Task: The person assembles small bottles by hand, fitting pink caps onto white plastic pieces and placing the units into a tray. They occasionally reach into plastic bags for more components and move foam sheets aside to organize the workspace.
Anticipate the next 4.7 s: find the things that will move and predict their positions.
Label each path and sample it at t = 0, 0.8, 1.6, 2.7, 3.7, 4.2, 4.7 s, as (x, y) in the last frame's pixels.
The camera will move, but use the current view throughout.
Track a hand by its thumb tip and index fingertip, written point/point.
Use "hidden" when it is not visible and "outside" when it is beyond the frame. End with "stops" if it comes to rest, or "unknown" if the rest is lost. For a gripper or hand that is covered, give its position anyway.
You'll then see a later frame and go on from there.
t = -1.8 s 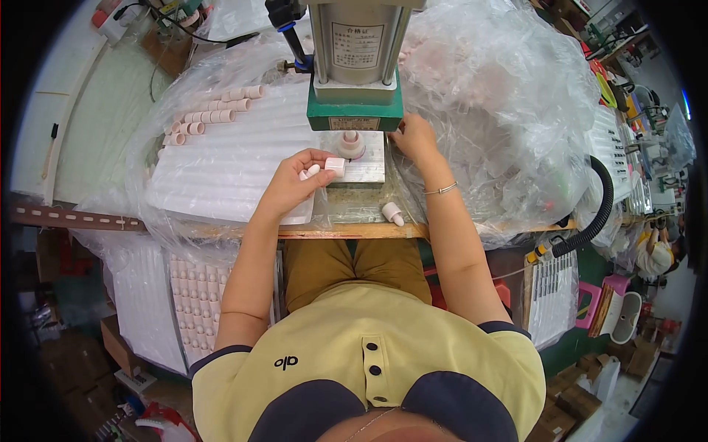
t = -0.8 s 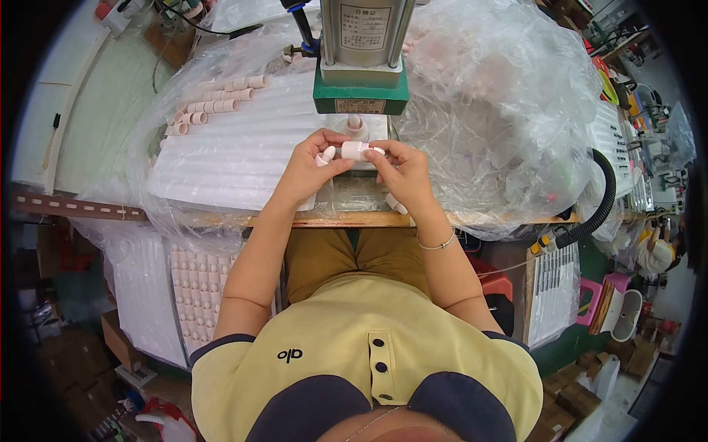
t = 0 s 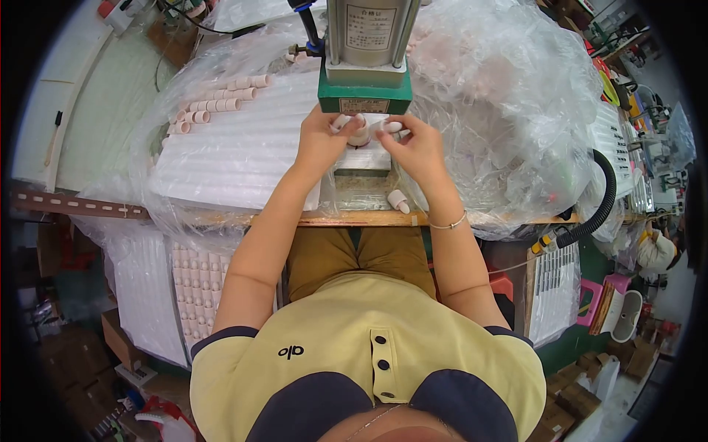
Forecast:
pink dropper cap with white tip: (383, 128) (358, 126) (358, 126) (358, 126) (358, 126) (336, 121) (340, 155)
pink dropper cap with white tip: (340, 123) hidden (298, 143) (320, 149) (328, 157) (317, 120) (299, 152)
pink dropper cap with white tip: (358, 130) hidden (312, 139) (328, 173) (338, 179) (315, 108) (301, 138)
pink dropper cap with white tip: hidden hidden (329, 139) (352, 160) (359, 168) (379, 123) (358, 126)
left hand: (356, 127)/(349, 116) (228, 114)/(231, 96) (325, 148)/(325, 132) (341, 142)/(346, 152) (355, 160)/(358, 165) (345, 125)/(325, 93) (322, 149)/(310, 120)
right hand: (384, 135)/(392, 124) (415, 109)/(417, 106) (384, 143)/(387, 134) (365, 170)/(365, 151) (369, 180)/(368, 162) (367, 126)/(374, 114) (387, 152)/(398, 136)

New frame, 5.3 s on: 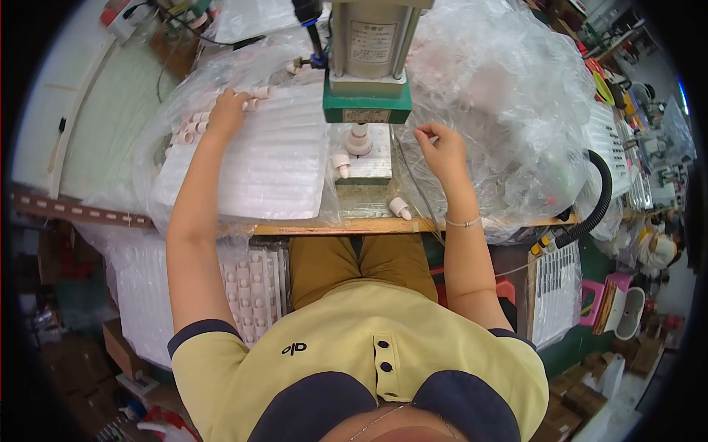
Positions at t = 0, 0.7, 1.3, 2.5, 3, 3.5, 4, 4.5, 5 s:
pink dropper cap with white tip: (289, 157) (274, 151) (332, 160) (331, 168) (331, 167) (329, 167) (333, 172) (333, 168) (335, 174)
pink dropper cap with white tip: (295, 147) (285, 146) (345, 165) (346, 165) (346, 169) (345, 171) (348, 169) (345, 184) (350, 173)
pink dropper cap with white tip: hidden (302, 149) (369, 169) (371, 173) (370, 177) stops
left hand: (241, 115)/(250, 100) (303, 157)/(299, 146) (362, 165)/(363, 167) (363, 178)/(365, 166) (362, 177)/(364, 171) (362, 175)/(364, 171) (366, 180)/(367, 169) (365, 174)/(364, 172) (367, 182)/(366, 174)
right hand: (420, 134)/(422, 133) (401, 98)/(407, 96) (384, 182)/(383, 162) (380, 186)/(388, 171) (381, 191)/(387, 175) (384, 188)/(389, 165) (382, 187)/(386, 175) stops

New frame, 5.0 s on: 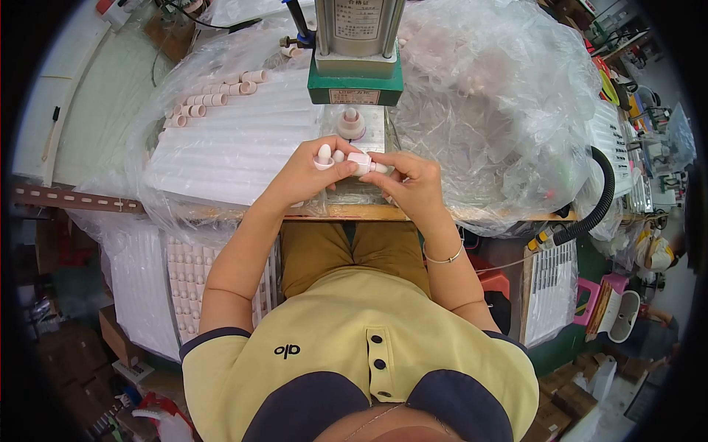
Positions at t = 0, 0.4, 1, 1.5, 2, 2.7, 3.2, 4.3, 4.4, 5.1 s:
pink dropper cap with white tip: (323, 157) (336, 118) (334, 170) (490, 246) (519, 257) hidden hidden hidden hidden hidden
pink dropper cap with white tip: (338, 157) (351, 116) (353, 166) (497, 250) hidden hidden hidden hidden hidden hidden
pink dropper cap with white tip: (351, 117) (354, 128) (373, 179) (502, 267) hidden hidden hidden hidden hidden hidden
pink dropper cap with white tip: (362, 165) (379, 121) (350, 122) stops
pink dropper cap with white tip: hidden hidden hidden hidden hidden hidden hidden hidden (249, 86) (346, 151)
left hand: (356, 166)/(356, 158) (352, 130)/(339, 103) (364, 176)/(367, 144) (501, 271)/(508, 244) (523, 275)/(523, 238) (217, 361)/(200, 353) (204, 343)/(201, 346) (244, 88)/(245, 81) (244, 88)/(243, 81) (337, 161)/(353, 132)
right hand: (371, 176)/(373, 158) (383, 129)/(390, 115) (393, 162)/(395, 151) (508, 260)/(503, 256) (522, 266)/(517, 264) (501, 233)/(482, 246) (473, 169)/(457, 180) (402, 64)/(402, 64) (402, 68)/(403, 68) (361, 164)/(357, 142)

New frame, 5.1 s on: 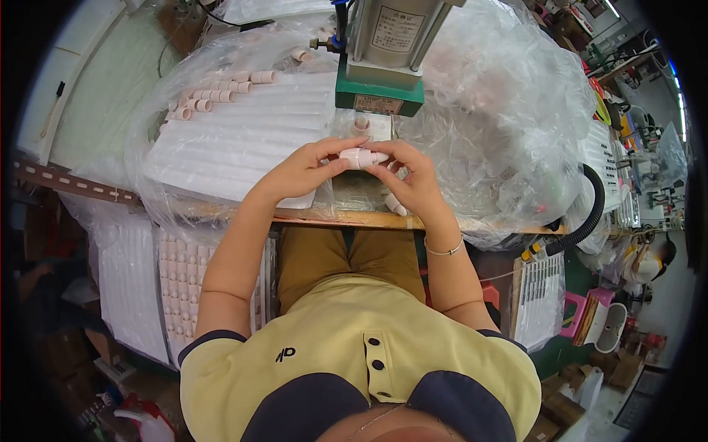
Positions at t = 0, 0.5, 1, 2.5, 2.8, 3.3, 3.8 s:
crumpled clear plastic bag: (507, 127) (507, 127) (507, 127) (549, 141) (543, 136) (560, 200) (543, 195)
pink dropper cap with white tip: (358, 158) (372, 166) (381, 127) (361, 130) stops
left hand: (350, 166)/(368, 139) (364, 163)/(367, 157) (367, 123)/(357, 106) (500, 157)/(519, 117) (514, 171)/(516, 165) (541, 207)/(553, 170) (516, 214)/(525, 192)
right hand: (374, 170)/(372, 149) (382, 179)/(385, 160) (386, 135)/(393, 121) (526, 180)/(517, 171) (508, 166)/(541, 157) (511, 180)/(535, 175) (515, 223)/(531, 208)

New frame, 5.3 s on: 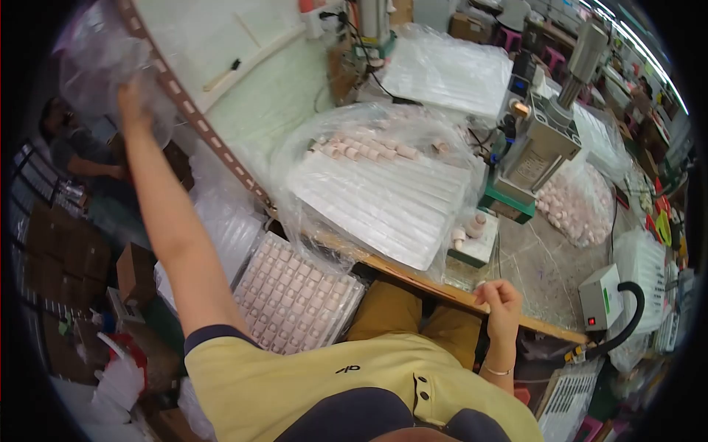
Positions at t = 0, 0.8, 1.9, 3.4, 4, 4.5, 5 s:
white ridged foam sheet: (378, 202) (377, 194) (383, 226) hidden (557, 36) (496, 78) (496, 78)
crumpled clear plastic bag: (111, 77) (149, 108) (149, 108) (149, 108) hidden hidden hidden
clear bag of pink and white parts: (575, 202) (575, 202) (575, 202) (575, 202) (575, 202) (575, 202) (590, 177)
pink dropper cap with white tip: hidden hidden hidden (338, 211) (376, 161) (417, 196) (466, 244)
left hand: (138, 75)/(137, 70) (150, 107)/(142, 104) (294, 213)/(286, 180) (350, 221)/(351, 205) (391, 164)/(394, 151) (392, 140)/(392, 129) (471, 265)/(490, 251)
right hand: (489, 285)/(483, 291) (432, 251)/(414, 235) (462, 249)/(468, 228) unknown

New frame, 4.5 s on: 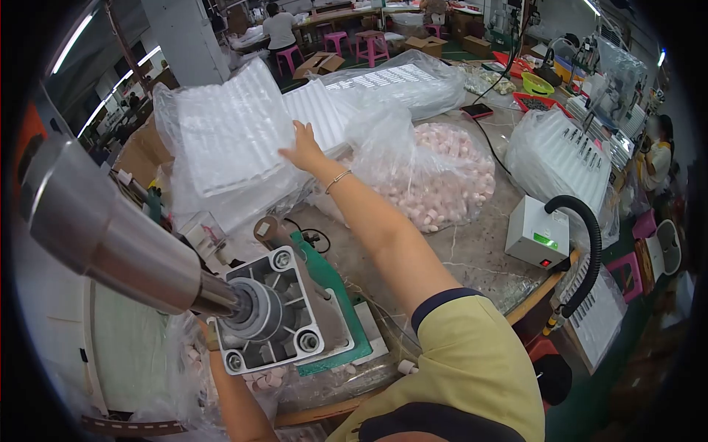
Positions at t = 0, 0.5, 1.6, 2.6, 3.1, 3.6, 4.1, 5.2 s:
clear bag of pink and white parts: (420, 171) (414, 182) (414, 233) (421, 243) (425, 247) (429, 250) stops
pink dropper cap with white tip: (342, 362) (342, 362) (342, 362) (342, 362) (342, 362) (342, 362) (342, 362) (360, 375)
pink dropper cap with white tip: (266, 385) (334, 407) hidden hidden hidden hidden (333, 392) (357, 399)
left hand: (222, 310)/(214, 298) (356, 413)/(363, 390) (453, 338)/(457, 316) (441, 316)/(445, 301) unknown
right hand: (287, 146)/(301, 121) (419, 213)/(429, 212) (478, 180)/(471, 183) (456, 129)/(451, 134) unknown

